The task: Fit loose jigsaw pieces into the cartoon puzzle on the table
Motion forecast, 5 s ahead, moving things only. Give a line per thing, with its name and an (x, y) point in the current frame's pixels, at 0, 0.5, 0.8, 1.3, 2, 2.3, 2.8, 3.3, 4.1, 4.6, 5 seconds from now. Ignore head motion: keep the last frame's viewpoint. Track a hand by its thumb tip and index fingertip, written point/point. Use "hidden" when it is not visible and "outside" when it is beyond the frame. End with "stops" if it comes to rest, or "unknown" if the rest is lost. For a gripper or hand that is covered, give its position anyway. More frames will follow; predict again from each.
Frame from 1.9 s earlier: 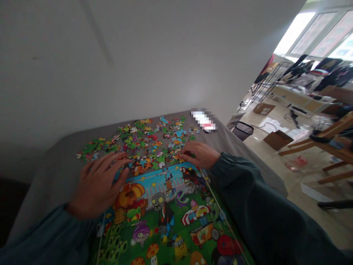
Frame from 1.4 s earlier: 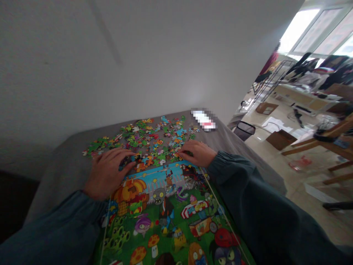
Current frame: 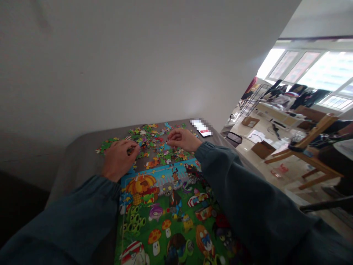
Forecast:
blue and orange jigsaw piece: (139, 145) (166, 162) (166, 160) (160, 164) (163, 173) (164, 176) (163, 175) (162, 175) stops
blue and black jigsaw piece: (166, 141) (170, 165) (171, 163) (170, 161) (172, 173) (174, 175) (172, 179) (170, 177) (166, 178) (164, 178) (164, 176)
left hand: (140, 147)/(140, 150) (170, 162)/(164, 169) (170, 166)/(164, 169) (166, 165)/(163, 170) (167, 174)/(169, 177) (170, 176)/(170, 181) (172, 174)/(168, 182) (173, 174)/(167, 179) (164, 170)/(161, 180) (160, 170)/(158, 179) (162, 169)/(160, 177)
right hand: (164, 145)/(168, 141) (167, 171)/(170, 168) (172, 164)/(172, 166) (170, 171)/(174, 169) (167, 178)/(171, 182) (168, 184)/(175, 185) (166, 184)/(166, 186) (164, 182)/(164, 183) (166, 182)/(165, 182) (167, 180)/(164, 183) (168, 178)/(166, 182)

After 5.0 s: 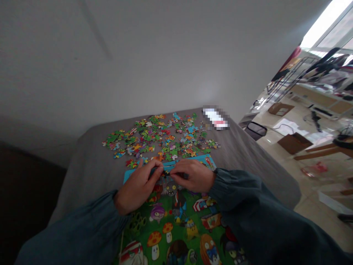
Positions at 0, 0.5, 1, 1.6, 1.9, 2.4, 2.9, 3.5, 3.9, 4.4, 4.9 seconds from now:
blue and orange jigsaw piece: (163, 172) (166, 172) (166, 173) (164, 173) (164, 172) (176, 161) (151, 152) (156, 158) (154, 159) (153, 157) (153, 154)
blue and black jigsaw piece: (168, 173) (175, 172) (175, 171) (174, 172) (173, 172) (182, 163) hidden hidden hidden hidden hidden
left hand: (164, 167)/(163, 174) (171, 172)/(171, 177) (171, 172)/(170, 178) (171, 172)/(169, 177) (173, 173)/(169, 177) (185, 161)/(178, 166) (153, 154)/(146, 160) (155, 161)/(149, 164) (152, 161)/(149, 163) (152, 160)/(147, 163) (155, 157)/(147, 159)
right hand: (171, 176)/(169, 179) (167, 178)/(176, 182) (169, 178)/(174, 182) (168, 178)/(172, 181) (167, 179)/(174, 181) (174, 169)/(181, 173) (189, 146)/(186, 136) (186, 139)/(183, 132) (195, 137)/(192, 132) (204, 132)/(204, 126) (198, 132)/(198, 126)

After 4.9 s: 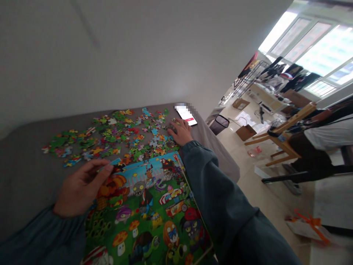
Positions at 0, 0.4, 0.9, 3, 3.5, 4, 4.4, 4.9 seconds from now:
blue and orange jigsaw piece: (115, 162) (117, 163) (118, 164) (118, 161) (122, 165) stops
dark multicolored jigsaw piece: hidden hidden (174, 127) (135, 174) (129, 181) (132, 174) (133, 172) (134, 173)
left hand: (116, 167)/(109, 167) (114, 166)/(112, 168) (118, 168)/(115, 168) (120, 166)/(113, 166) (126, 170)/(119, 168) unknown
right hand: (168, 130)/(169, 124) (170, 129)/(169, 123) (173, 128)/(173, 124) (128, 186)/(134, 173) (125, 188)/(134, 178) (126, 188)/(133, 175) (128, 183)/(130, 173) (128, 186)/(138, 172)

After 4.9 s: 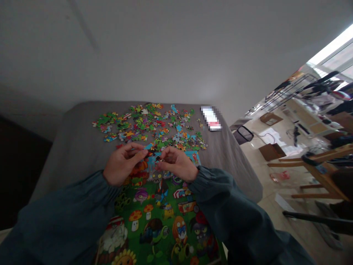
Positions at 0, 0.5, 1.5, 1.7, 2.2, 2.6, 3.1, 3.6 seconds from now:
left hand: (153, 151)/(144, 152) (155, 154)/(147, 153) (158, 159)/(150, 156) (157, 160)/(152, 158) (158, 161)/(151, 159) unknown
right hand: (152, 168)/(160, 159) (152, 166)/(155, 161) (154, 165)/(153, 160) (154, 166)/(153, 161) (155, 167)/(153, 160) (155, 170)/(154, 158) (154, 170)/(153, 159) (154, 169)/(154, 153)

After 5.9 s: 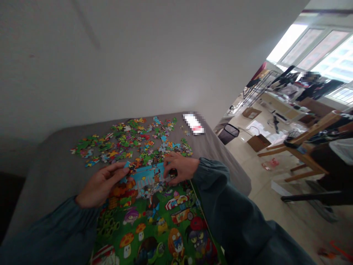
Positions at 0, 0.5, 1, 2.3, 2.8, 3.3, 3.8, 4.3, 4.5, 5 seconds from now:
blue and orange jigsaw piece: hidden (129, 163) hidden (120, 169) (120, 169) (120, 169) (120, 169) (120, 169) (120, 169) hidden
light blue jigsaw piece: (164, 129) (166, 126) (159, 141) (164, 179) hidden hidden hidden hidden hidden hidden
right hand: (167, 182)/(165, 177) (169, 130)/(164, 129) (161, 147)/(158, 143) (169, 188)/(163, 182) (172, 183)/(161, 175) (168, 172)/(162, 168) (167, 171)/(162, 168) (167, 171)/(162, 168) (167, 169)/(162, 167) (173, 154)/(168, 152)

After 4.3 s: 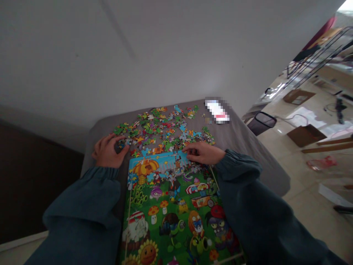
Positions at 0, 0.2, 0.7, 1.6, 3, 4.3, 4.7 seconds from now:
blue and grey patterned jigsaw piece: hidden hidden hidden (196, 132) (192, 154) hidden hidden
left hand: (126, 144)/(123, 138) (128, 141)/(120, 137) (147, 155)/(149, 154) (177, 154)/(180, 145) (175, 153)/(179, 147) (152, 139)/(154, 134) (167, 160)/(170, 150)
right hand: (187, 157)/(181, 154) (187, 155)/(182, 153) (193, 141)/(187, 139) (204, 134)/(194, 132) (196, 157)/(196, 155) (196, 140)/(193, 131) (200, 138)/(201, 135)

